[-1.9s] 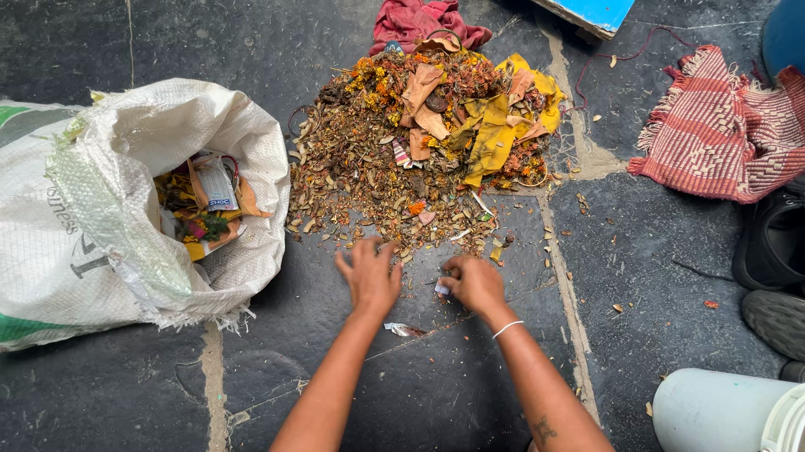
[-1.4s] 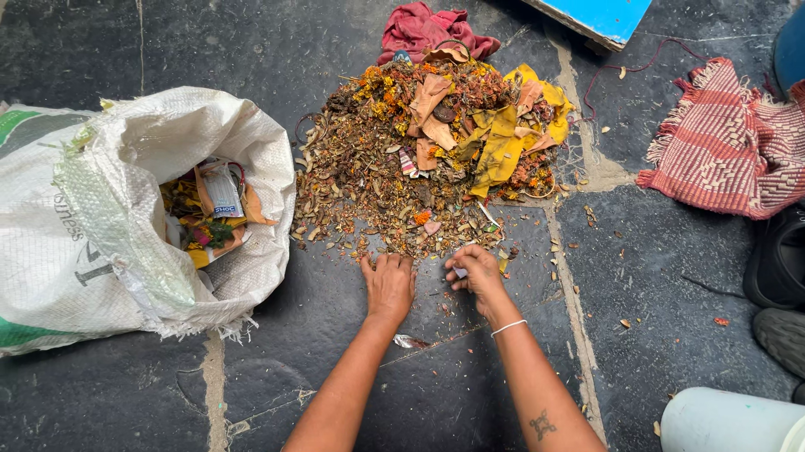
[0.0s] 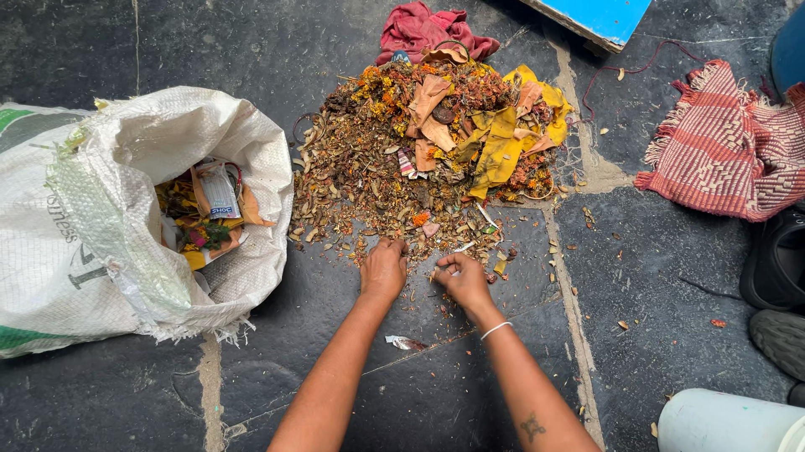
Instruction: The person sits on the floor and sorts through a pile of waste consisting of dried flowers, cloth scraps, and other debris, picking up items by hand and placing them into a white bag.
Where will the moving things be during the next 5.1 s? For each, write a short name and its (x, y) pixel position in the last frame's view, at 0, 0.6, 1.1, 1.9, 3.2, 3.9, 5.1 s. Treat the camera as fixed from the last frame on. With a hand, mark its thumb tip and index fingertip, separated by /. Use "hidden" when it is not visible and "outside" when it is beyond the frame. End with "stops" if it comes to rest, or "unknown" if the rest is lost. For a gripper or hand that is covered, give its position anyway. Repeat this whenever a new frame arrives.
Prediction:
left hand: (404, 260)/(403, 249) (379, 240)/(387, 242) (403, 277)/(396, 268) (396, 268)/(393, 264) (360, 263)/(362, 258) (357, 260)/(357, 261) (351, 251)/(365, 253)
right hand: (435, 274)/(441, 266) (425, 258)/(432, 244) (428, 260)/(437, 251) (435, 264)/(446, 261) (438, 253)/(438, 251) (437, 284)/(447, 277) (436, 240)/(413, 252)

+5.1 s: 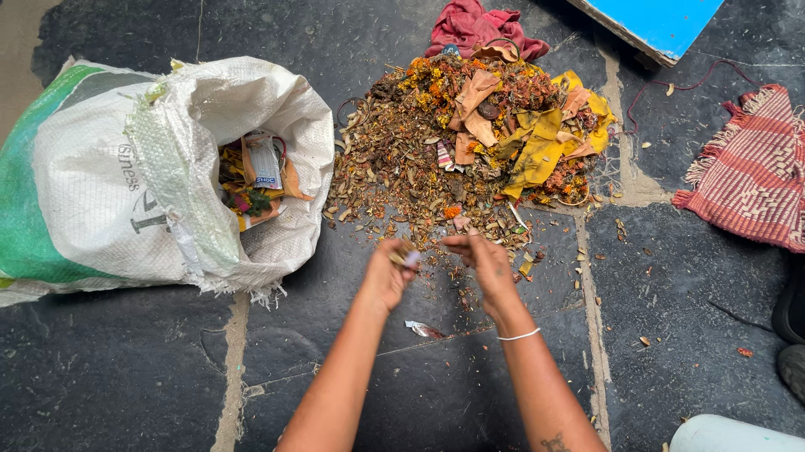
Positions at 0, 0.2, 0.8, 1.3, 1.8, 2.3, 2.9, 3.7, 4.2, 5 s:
green and silver wrapper: (425, 330) (425, 330) (425, 330) (425, 330) (425, 330) (425, 330) (425, 330) (425, 330) (407, 377) (405, 332)
small white paper scrap: (411, 259) (395, 253) (340, 234) (287, 216) stops
small yellow scrap: (526, 266) (526, 266) (526, 266) (526, 266) (526, 266) (526, 266) (541, 265) (532, 280) (527, 289) hidden
thin white strip: (493, 244) (493, 244) (491, 239) (485, 233) (477, 226) stops
left hand: (387, 234)/(400, 238) (254, 198)/(288, 176) (416, 322)/(382, 241) (417, 324)/(383, 241) unknown
right hand: (475, 230)/(449, 241) (522, 231)/(501, 237) (487, 272)/(491, 241) (494, 264)/(489, 227) (543, 251)/(543, 242) (538, 261)/(541, 251) (513, 263)/(519, 256) (506, 279)/(510, 282) (493, 277)/(499, 278) (510, 264)/(513, 266)

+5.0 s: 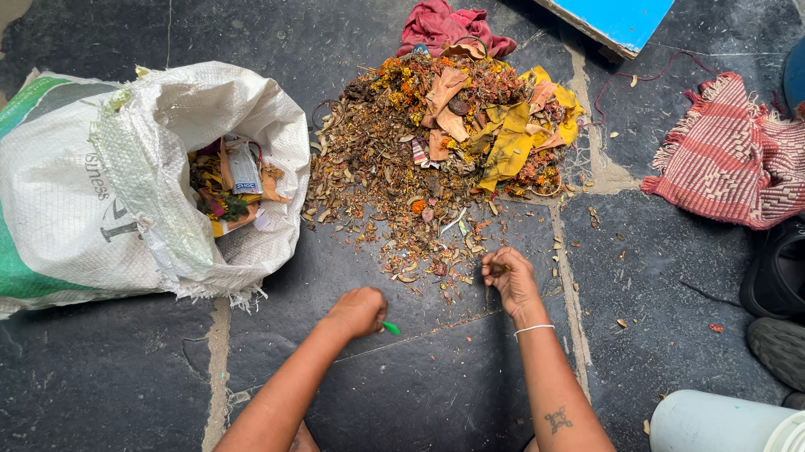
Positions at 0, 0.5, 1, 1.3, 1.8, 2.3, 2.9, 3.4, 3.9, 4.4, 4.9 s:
green and silver wrapper: (389, 326) (378, 292) (369, 261) (379, 246) (384, 252) (388, 258) (375, 270) (232, 197) stops
orange marigold head: (418, 206) (418, 206) (418, 206) (418, 206) (418, 206) (418, 206) (418, 206) (418, 206) (414, 241) (447, 230) (439, 238)
thin white strip: (453, 221) (453, 221) (453, 221) (453, 221) (453, 221) (453, 221) (453, 221) (453, 221) (455, 231) (457, 240) (448, 245)
left hand: (379, 327)/(378, 318) (396, 274)/(398, 259) (373, 251)/(377, 248) (389, 247)/(387, 239) (395, 251)/(393, 241) (397, 259)/(393, 253) (354, 229)/(362, 229) (352, 212)/(359, 206) (391, 240)/(390, 232) (395, 247)/(393, 238) (426, 266)/(435, 250)
right hand: (490, 256)/(493, 258) (410, 280)/(414, 277) (422, 271)/(423, 263) (416, 272)/(416, 265) (457, 253)/(452, 254) (476, 243)/(455, 246) (444, 244)/(436, 243) (444, 252)/(444, 239) (428, 267)/(410, 246) (469, 249)/(463, 228) (498, 269)/(495, 245)

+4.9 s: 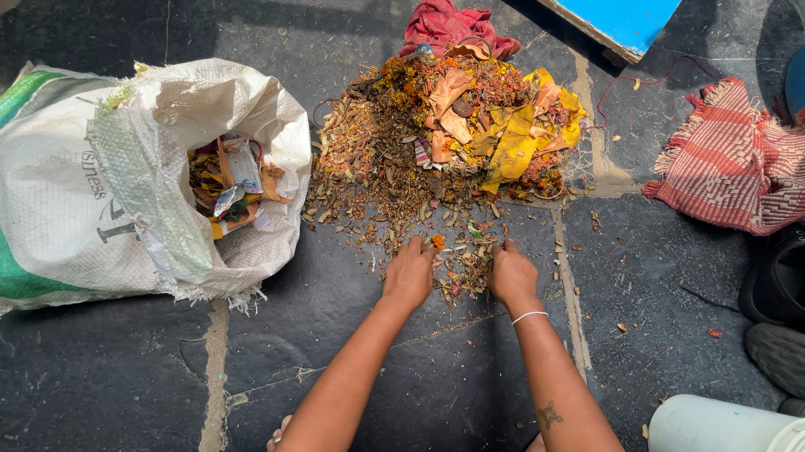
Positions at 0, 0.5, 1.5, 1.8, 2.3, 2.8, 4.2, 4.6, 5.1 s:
left hand: (425, 269)/(434, 253) (419, 249)/(417, 248) (426, 260)/(424, 252) (419, 246)/(415, 250) (432, 262)/(433, 254) (424, 241)/(424, 230) (399, 266)/(396, 259) (355, 242)/(364, 240) (393, 254)/(391, 244)
right hand: (497, 272)/(494, 247) (497, 270)/(496, 255) (498, 268)/(494, 255) (497, 268)/(494, 255) (498, 269)/(495, 255) (499, 266)/(495, 254) (469, 262)/(477, 229) (430, 272)/(418, 257) (454, 251)/(452, 240)

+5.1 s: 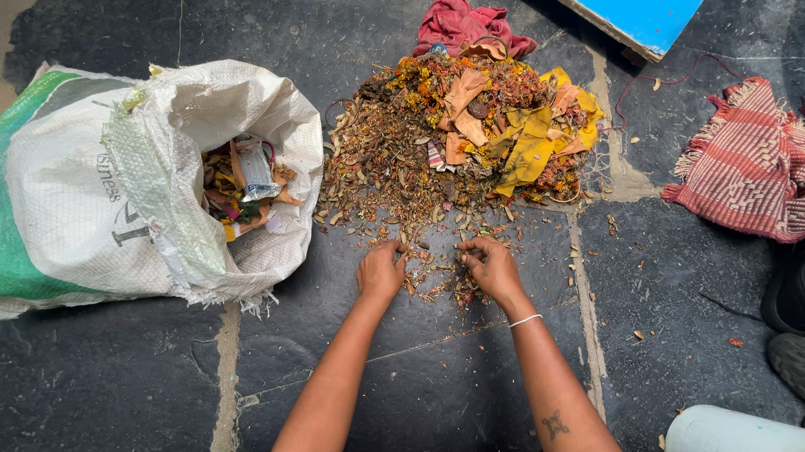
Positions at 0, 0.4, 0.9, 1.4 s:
right hand: (464, 256)/(463, 246) (460, 250)/(462, 245) (471, 252)/(473, 249) (440, 263)/(443, 259)

